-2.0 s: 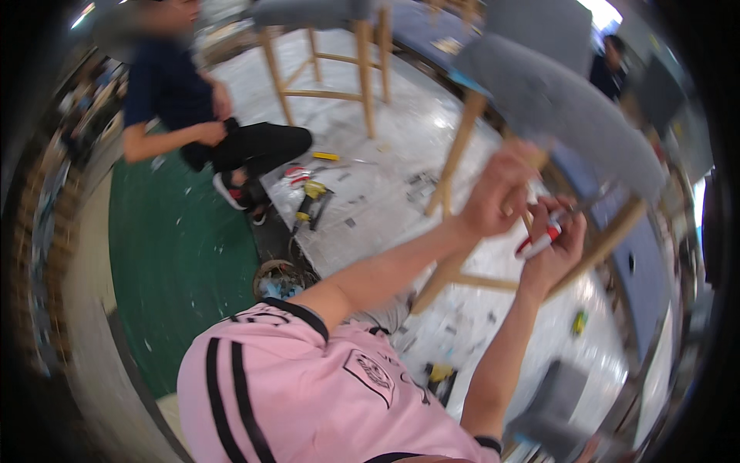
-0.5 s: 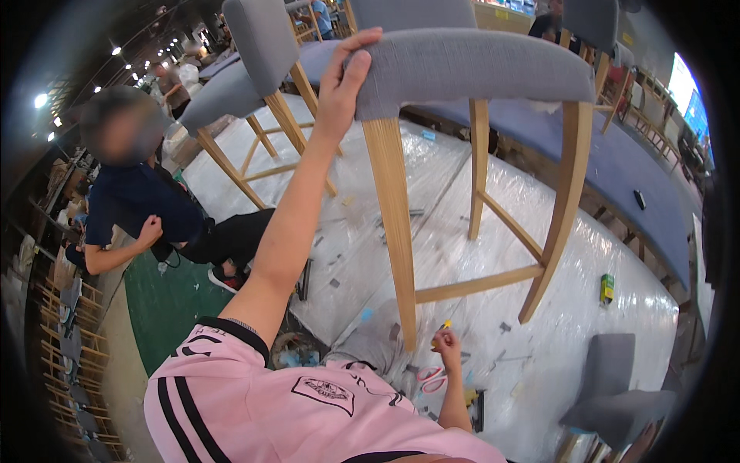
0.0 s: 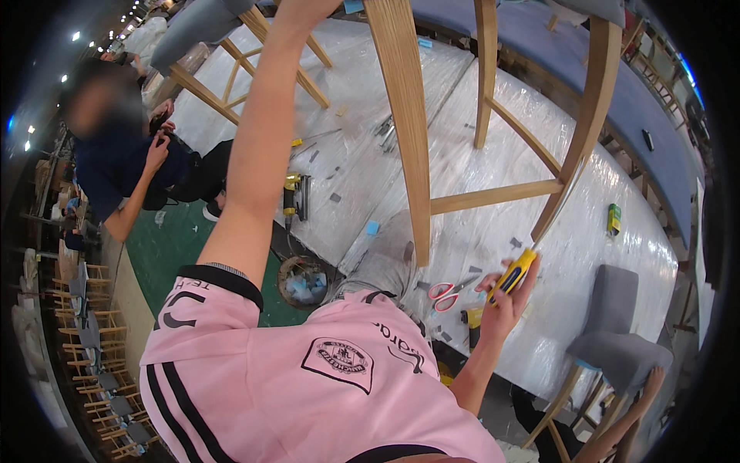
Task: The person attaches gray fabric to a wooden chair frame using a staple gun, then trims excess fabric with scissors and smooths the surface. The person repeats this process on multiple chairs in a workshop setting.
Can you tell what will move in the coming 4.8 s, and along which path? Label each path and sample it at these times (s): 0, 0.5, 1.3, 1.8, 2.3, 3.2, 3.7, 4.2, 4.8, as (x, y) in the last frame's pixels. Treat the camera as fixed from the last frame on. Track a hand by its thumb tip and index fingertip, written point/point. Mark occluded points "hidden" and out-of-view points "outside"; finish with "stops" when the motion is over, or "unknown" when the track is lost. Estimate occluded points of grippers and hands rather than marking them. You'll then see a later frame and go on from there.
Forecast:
wooden chair with gray upholstery: (486, 58) (487, 39) (487, 29) (496, 27) (505, 35) (489, 53) (491, 47) (498, 50) (495, 55)
long yellow-handled screwdriver: (526, 260) (494, 176) (469, 165) (487, 187) (479, 174) (486, 180) (462, 177) (457, 175) (455, 175)
left hand: outside outside (380, 0)/outside outside (350, 11)/(340, 26) outside (380, 6)/outside (390, 11)/outside outside
right hand: (501, 287)/(535, 257) (490, 226)/(510, 182) (462, 216)/(481, 182) (474, 234)/(494, 204) (468, 221)/(490, 188) (473, 226)/(493, 193) (460, 220)/(476, 189) (451, 212)/(466, 185) (451, 209)/(465, 184)

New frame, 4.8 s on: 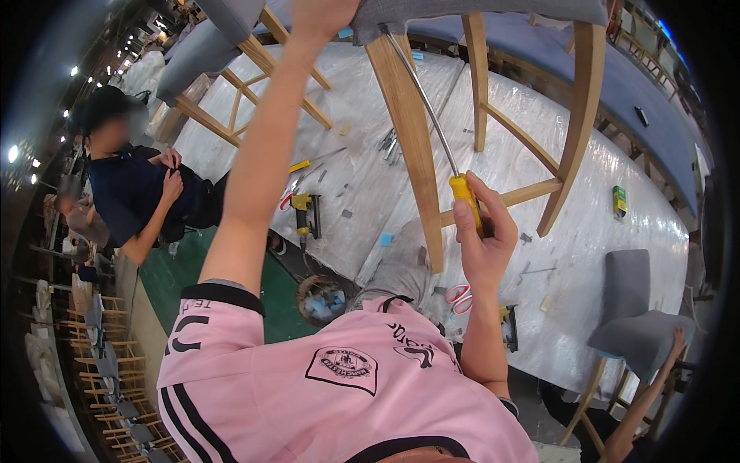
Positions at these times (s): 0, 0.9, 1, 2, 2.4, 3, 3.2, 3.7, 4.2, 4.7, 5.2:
wooden chair with gray upholstery: (476, 56) (473, 43) (472, 48) (476, 54) (475, 40) (471, 51) (469, 49) (471, 46) (475, 46) (481, 43) (492, 43)
long yellow-handled screwdriver: (456, 171) (439, 156) (439, 158) (465, 174) (439, 149) (459, 174) (444, 167) (452, 148) (445, 159) (461, 159) (445, 156)
right hand: (456, 204)/(466, 179) (438, 189)/(447, 167) (440, 190)/(450, 168) (463, 207)/(476, 181) (439, 177)/(449, 157) (460, 206)/(470, 180) (446, 198)/(455, 174) (454, 177)/(461, 154) (449, 185)/(456, 162) (463, 180)/(468, 157) (448, 180)/(455, 158)

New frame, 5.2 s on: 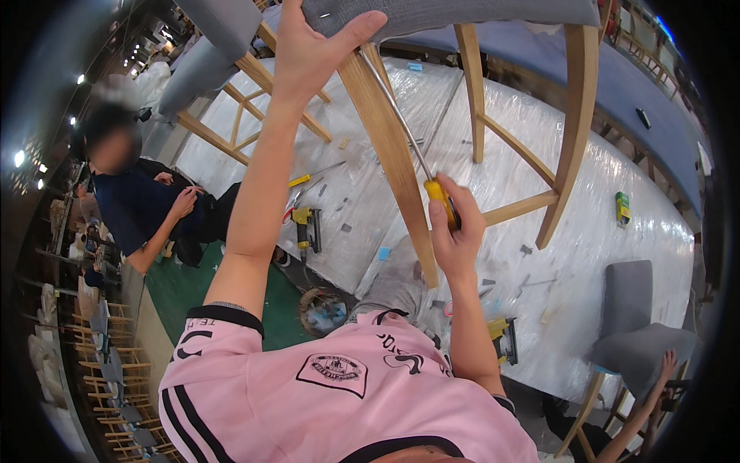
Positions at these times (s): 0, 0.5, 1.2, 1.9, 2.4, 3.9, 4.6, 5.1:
wooden chair with gray upholstery: (468, 56) (475, 66) (474, 62) (494, 54) (607, 146) (568, 113) (593, 130) (597, 124)
long yellow-handled screwdriver: (428, 175) (447, 170) (460, 149) (489, 222) (468, 265) (599, 354) (603, 339) (593, 313)
left hand: (378, 17)/outside (375, 20)/outside (379, 19)/outside outside (580, 53)/(594, 32) unknown
right hand: (432, 200)/(439, 177) (445, 192)/(453, 168) (465, 165)/(462, 148) (459, 227)/(464, 217) (453, 258)/(471, 255) (576, 366)/(597, 357) (580, 359)/(598, 352) (573, 326)/(589, 322)

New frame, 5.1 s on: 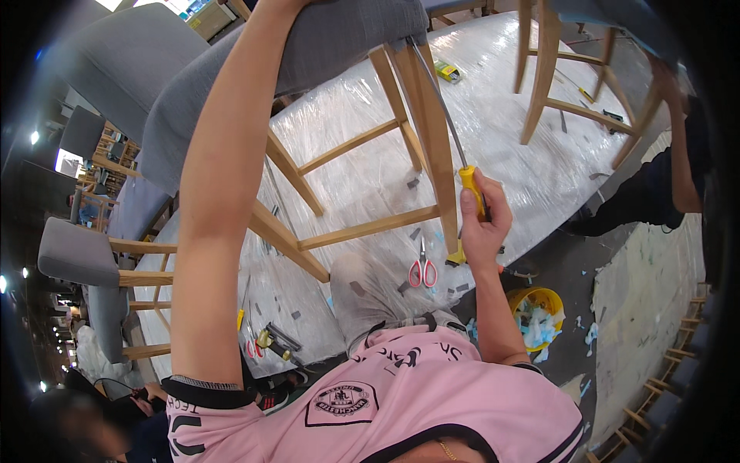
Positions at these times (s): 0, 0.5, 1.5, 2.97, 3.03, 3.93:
long yellow-handled screwdriver: (465, 166) (486, 176) (443, 149) (446, 170) (444, 173) (463, 130)
left hand: outside outside outside outside outside (419, 14)/outside
right hand: (463, 193)/(472, 173) (489, 205)/(497, 182) (447, 170)/(455, 152) (444, 189)/(454, 170) (443, 194)/(453, 174) (468, 146)/(474, 125)

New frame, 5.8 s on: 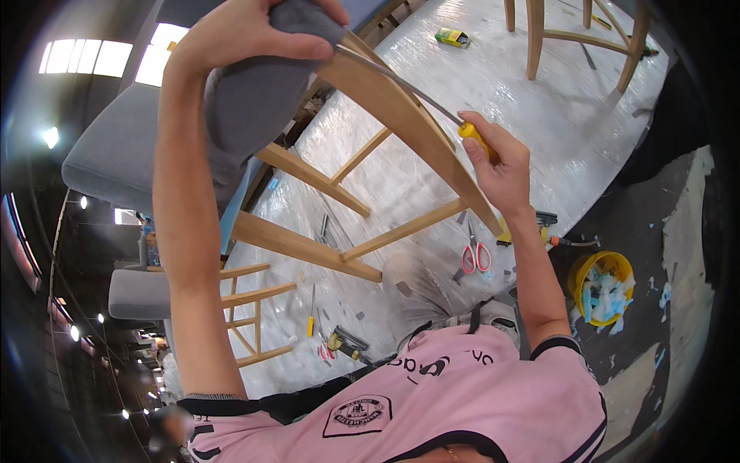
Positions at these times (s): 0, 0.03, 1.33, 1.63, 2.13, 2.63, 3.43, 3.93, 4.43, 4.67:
wooden chair with gray upholstery: (254, 133) (252, 140) (260, 114) (259, 112) (247, 119) (251, 121) (264, 115) stops
long yellow-handled screwdriver: (461, 124) (455, 127) (452, 106) (438, 108) (443, 152) (447, 143) (429, 143) (402, 159) (389, 157) (385, 164)
left hand: (336, 53)/(349, 21) (329, 55)/(343, 22) (315, 33)/outside (320, 30)/outside (318, 26)/(317, 6) outside/(332, 4) outside/(326, 6) outside/(324, 3) outside/(323, 5) outside/(327, 7)
right hand: (468, 139)/(467, 114) (463, 140)/(462, 115) (463, 109)/(440, 104) (455, 106)/(433, 103) (447, 164)/(445, 145) (448, 158)/(444, 140) (428, 157)/(430, 135) (397, 174)/(401, 155) (386, 173)/(389, 153) (380, 181)/(383, 162)

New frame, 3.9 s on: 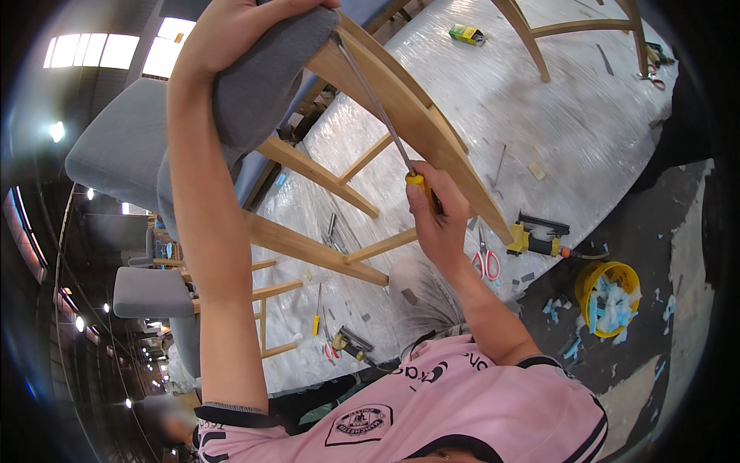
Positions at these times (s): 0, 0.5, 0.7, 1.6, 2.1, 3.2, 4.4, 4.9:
wooden chair with gray upholstery: (260, 127) (262, 126) (266, 128) (266, 134) (265, 135) (260, 117) (267, 98) (252, 138)
long yellow-handled screwdriver: (412, 174) (399, 171) (394, 178) (403, 186) (409, 187) (436, 218) outside outside
left hand: outside/(326, 5) outside/(325, 7) outside/(330, 8) outside/(336, 9) outside/(334, 9) (312, 11)/(314, 10) (217, 49)/(222, 45) (168, 120)/(166, 112)
right hand: (407, 189)/(411, 169) (394, 188)/(398, 166) (388, 195)/(392, 175) (396, 201)/(399, 181) (402, 201)/(407, 180) (447, 218)/(442, 191) outside outside

